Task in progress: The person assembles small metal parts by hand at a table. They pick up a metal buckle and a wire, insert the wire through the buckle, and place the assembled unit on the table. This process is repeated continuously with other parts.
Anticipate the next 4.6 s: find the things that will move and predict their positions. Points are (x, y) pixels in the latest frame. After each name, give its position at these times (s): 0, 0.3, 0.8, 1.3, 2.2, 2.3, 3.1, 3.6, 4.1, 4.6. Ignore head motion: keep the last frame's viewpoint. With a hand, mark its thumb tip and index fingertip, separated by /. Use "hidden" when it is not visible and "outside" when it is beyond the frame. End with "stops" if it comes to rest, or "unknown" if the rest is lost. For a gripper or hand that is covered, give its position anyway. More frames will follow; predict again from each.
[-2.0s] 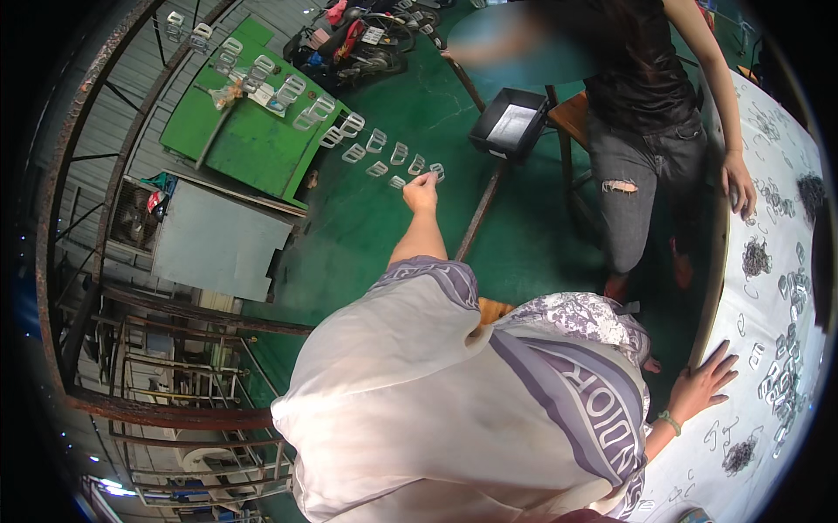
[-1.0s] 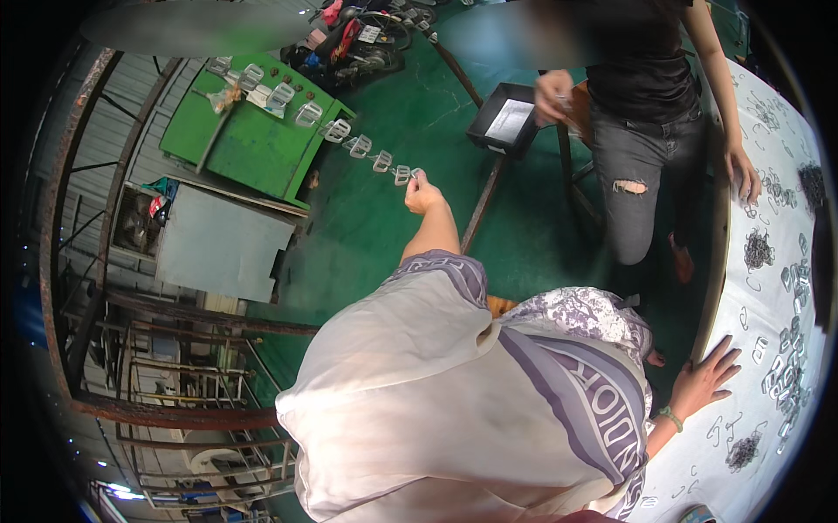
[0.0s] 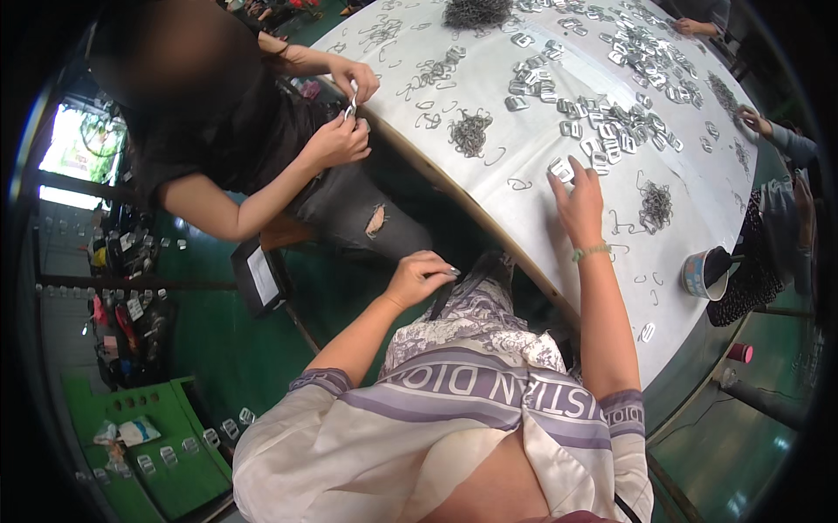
chain of linked metal buckles: (452, 272) (490, 284) (546, 286) (539, 304) (537, 308) (535, 309) (536, 312) (531, 316) (531, 319) (538, 317)
silver metal buckle: (562, 170) (562, 177) (563, 267) (548, 301) hidden hidden hidden hidden hidden hidden
bunch of wire hooks: (656, 205) (656, 205) (656, 205) (656, 205) (663, 228) (654, 234) (653, 247) stops
bunch of silver buckles: (609, 131) (609, 131) (609, 131) (609, 131) (609, 131) (609, 131) (616, 131) (593, 164) (590, 168) (587, 172)
left hand: (449, 278)/(450, 271) (490, 293)/(490, 285) (544, 296)/(545, 288) (527, 312)/(533, 302) (656, 216)/(662, 212) (655, 216)/(661, 214) (647, 182)/(651, 161) (606, 186)/(609, 170) (661, 139)/(662, 129) (610, 151)/(611, 138)
right hand: (549, 179)/(570, 160) (555, 181)/(563, 173) (571, 275)/(572, 266) (559, 311)/(557, 301) (541, 321)/(544, 311) (540, 321)/(543, 312) (537, 323)/(542, 313) (534, 328)/(538, 316) (531, 330)/(533, 318) (538, 325)/(542, 316)

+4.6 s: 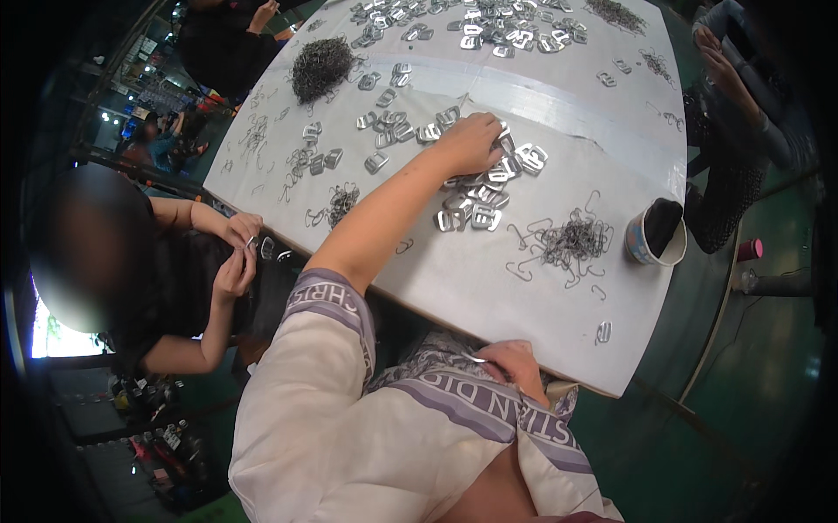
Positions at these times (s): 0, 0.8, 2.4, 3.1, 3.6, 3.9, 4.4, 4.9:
silver metal buckle: hidden hidden (505, 231) (481, 329) (480, 358) (487, 363) (486, 356) (472, 367)
bunch of silver buckles: (484, 183) (462, 181) (461, 194) stops
bent wire hook: hidden hidden hidden (501, 238) (501, 238) (495, 262) (484, 307) (454, 373)
left hand: (498, 150)/(495, 134) (507, 230)/(510, 222) (469, 352)/(472, 347) (469, 344)/(467, 338) (473, 289)/(475, 284) (523, 237)/(523, 234) (485, 313)/(481, 308) (458, 361)/(458, 357)
right hand: (481, 367)/(479, 358) (488, 357)/(486, 351) (507, 264)/(518, 244) (499, 335)/(498, 329) (500, 366)/(497, 361) (507, 372)/(505, 366) (502, 366)/(500, 361) (491, 364)/(491, 359)

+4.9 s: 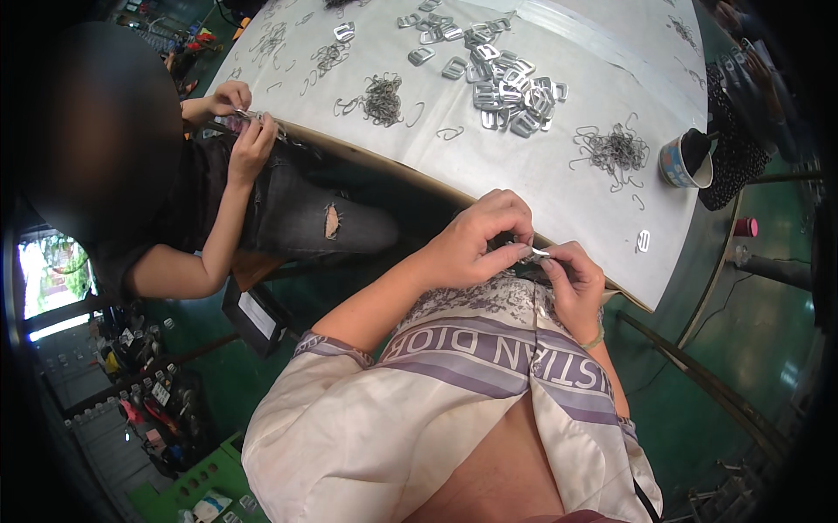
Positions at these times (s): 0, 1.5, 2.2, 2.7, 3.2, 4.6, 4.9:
silver metal buckle: hidden (564, 123) (558, 127) (573, 132) (571, 130) (571, 160) (569, 160)
right hand: (542, 262)/(544, 255) (568, 136)/(572, 136) (560, 131)/(563, 124) (569, 132)/(573, 129) (569, 137)/(574, 133) (571, 165)/(581, 166) (565, 167)/(574, 170)

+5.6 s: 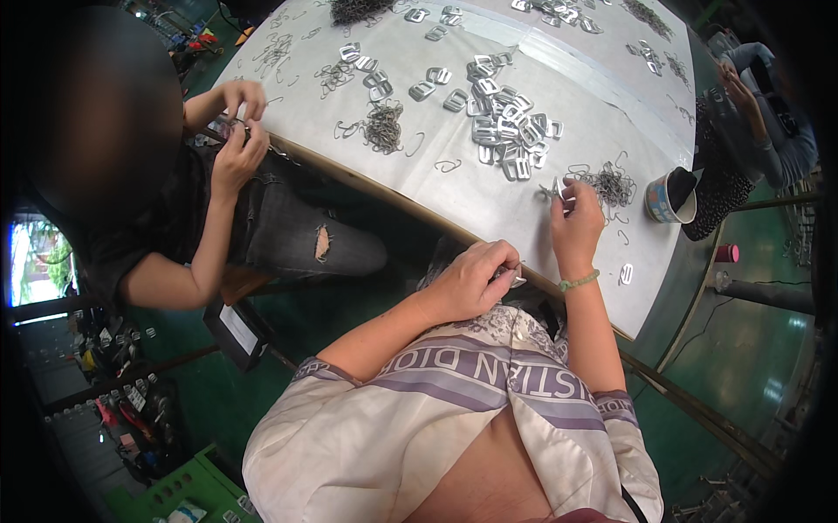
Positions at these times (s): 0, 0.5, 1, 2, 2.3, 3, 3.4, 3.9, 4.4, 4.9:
chain of linked metal buckles: (516, 280) (515, 280) (514, 280) (527, 276) (527, 288) (533, 283) (537, 280) (536, 286) (531, 275) (532, 265)
silver metal buckle: (559, 191) (556, 193) (551, 190) (533, 270) (531, 286) (536, 279) (542, 278) hidden hidden hidden
silver metal buckle: (545, 192) (537, 196) (533, 208) (533, 208) (533, 208) (533, 208) (533, 208) (532, 205) (545, 237) (541, 262)
bent wire hook: hidden hidden hidden hidden hidden (557, 200) (544, 269) hidden hidden hidden
left hand: (508, 274)/(512, 267) (508, 275)/(510, 267) (508, 275)/(508, 266) (515, 290)/(516, 280) (541, 212)/(542, 209) (547, 207)/(546, 208) (529, 276)/(533, 268) (525, 284)/(534, 278) (524, 272)/(529, 267) (517, 278)/(518, 271)
right hand: (557, 198)/(565, 195) (553, 196)/(560, 198) (552, 189)/(559, 185) (541, 281)/(541, 271) (536, 298)/(537, 289) (542, 293)/(550, 270) (541, 287)/(555, 261) (529, 216)/(535, 191) (551, 233)/(550, 224) (546, 271)/(546, 267)

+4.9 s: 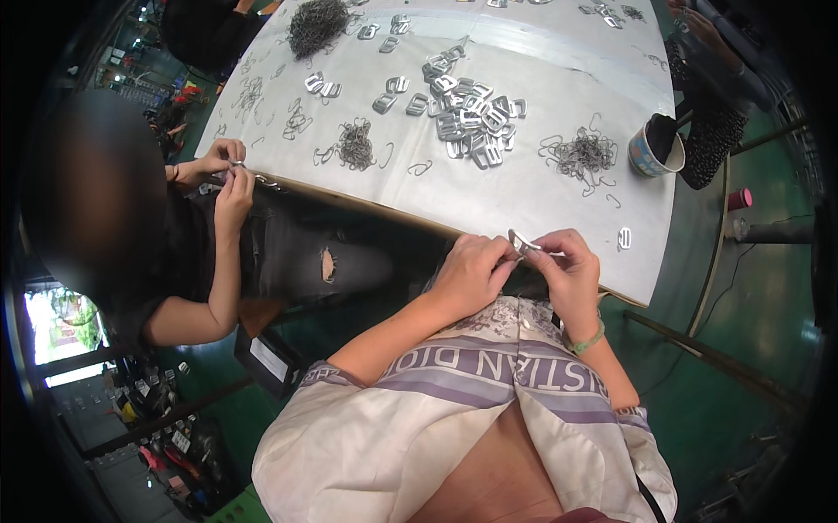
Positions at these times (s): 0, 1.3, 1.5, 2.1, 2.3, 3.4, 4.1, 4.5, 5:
chain of linked metal buckles: (519, 248) (502, 272) (502, 274) (518, 263) (513, 267) (514, 251) (530, 266) (529, 262) (518, 259)
silver metal buckle: (525, 243) (507, 272) (506, 274) (520, 261) (515, 267) hidden hidden hidden hidden
silver metal buckle: hidden hidden hidden hidden hidden (518, 229) (540, 262) (539, 259) (531, 257)
bent wire hook: hidden (555, 141) (551, 153) (514, 257) hidden hidden hidden hidden hidden
bent wire hook: hidden hidden hidden (547, 191) (547, 191) (547, 191) (550, 192) (552, 193) (523, 248)
left hand: (508, 265)/(506, 257) (548, 166)/(547, 166) (542, 177)/(545, 173) (504, 271)/(503, 262) (503, 265)/(507, 257) (508, 253)/(504, 247) (549, 196)/(548, 194) (541, 192)/(540, 191) (516, 259)/(515, 250)
right hand: (533, 251)/(533, 248) (511, 287)/(515, 278) (512, 287)/(515, 276) (523, 270)/(523, 264) (515, 274)/(518, 268) (526, 236)/(525, 231) (552, 272)/(552, 265) (550, 270)/(550, 262) (535, 265)/(539, 259)

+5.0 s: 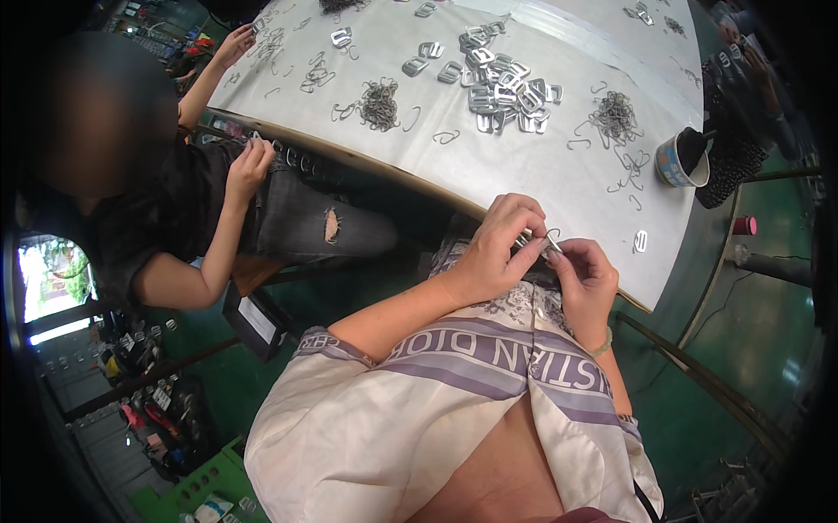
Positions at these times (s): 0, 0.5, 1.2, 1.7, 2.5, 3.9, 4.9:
chain of linked metal buckles: (540, 245) (543, 254) (544, 251) (541, 243) (534, 247) (538, 250) (547, 260)
silver metal buckle: (533, 122) (533, 122) (563, 121) (556, 214) (544, 248) (544, 251) hidden
silver metal buckle: hidden hidden hidden hidden (534, 121) (534, 121) (556, 124)
left hand: (538, 245)/(539, 236) (534, 250)/(539, 242) (537, 250)/(537, 239) (537, 245)/(538, 238) (549, 167)/(549, 162) (528, 246)/(534, 236) (537, 260)/(543, 252)
right hand: (554, 253)/(559, 249) (546, 142)/(554, 125) (557, 115)/(558, 122) (561, 205)/(549, 214) (540, 259)/(545, 256) (533, 259)/(534, 246) (560, 118)/(561, 110)

